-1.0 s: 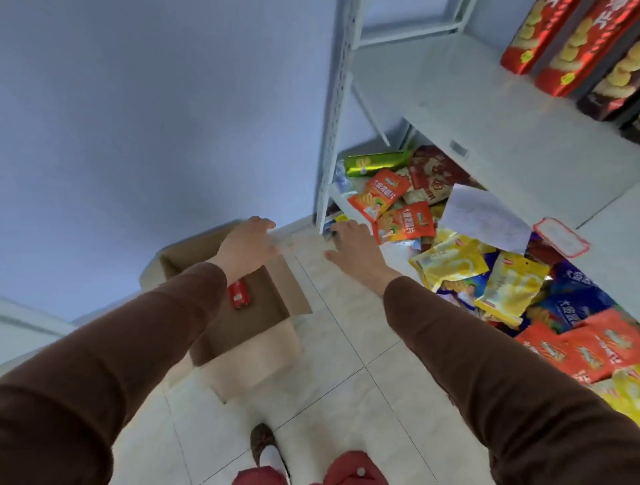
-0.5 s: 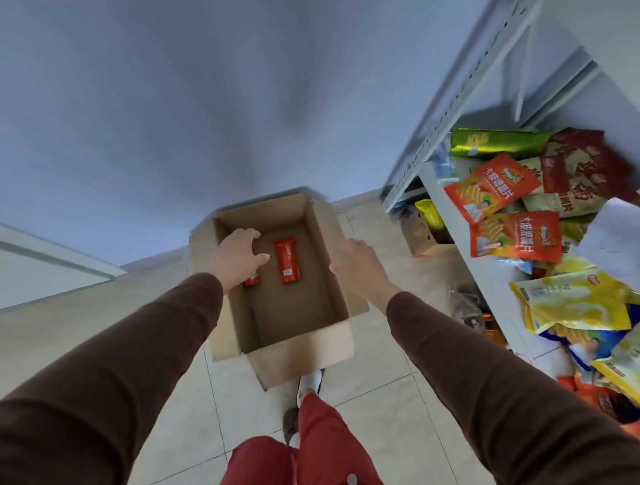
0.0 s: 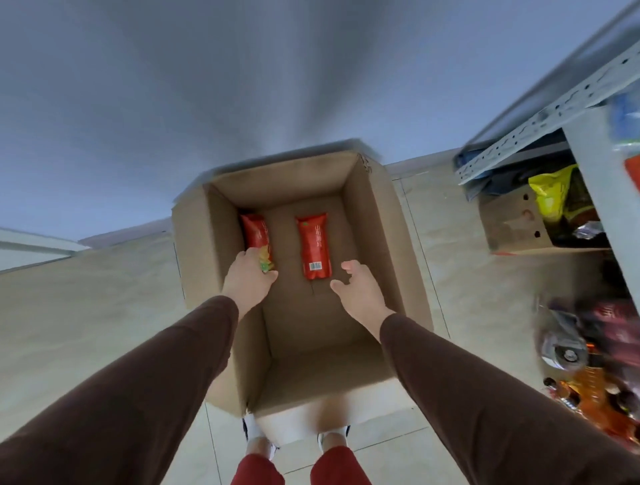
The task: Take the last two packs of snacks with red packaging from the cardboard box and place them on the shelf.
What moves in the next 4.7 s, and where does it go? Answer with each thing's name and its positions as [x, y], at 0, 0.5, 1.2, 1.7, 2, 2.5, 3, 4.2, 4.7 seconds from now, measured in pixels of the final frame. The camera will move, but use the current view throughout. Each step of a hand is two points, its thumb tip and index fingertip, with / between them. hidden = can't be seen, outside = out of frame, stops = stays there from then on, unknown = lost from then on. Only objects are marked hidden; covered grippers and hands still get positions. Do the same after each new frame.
red yam chip snack pack: [257, 241] [257, 244] [269, 246] [311, 167] outside hidden hidden hidden hidden
red yam chip snack pack: [314, 246] [314, 237] [324, 241] [443, 157] outside hidden hidden hidden hidden
left hand: [275, 270]/[258, 251] [270, 256]/[252, 243] [283, 250]/[265, 246] [360, 175]/[312, 148] unknown
right hand: [332, 281]/[341, 265] [304, 263]/[317, 242] [315, 261]/[331, 246] [448, 175]/[480, 166] unknown

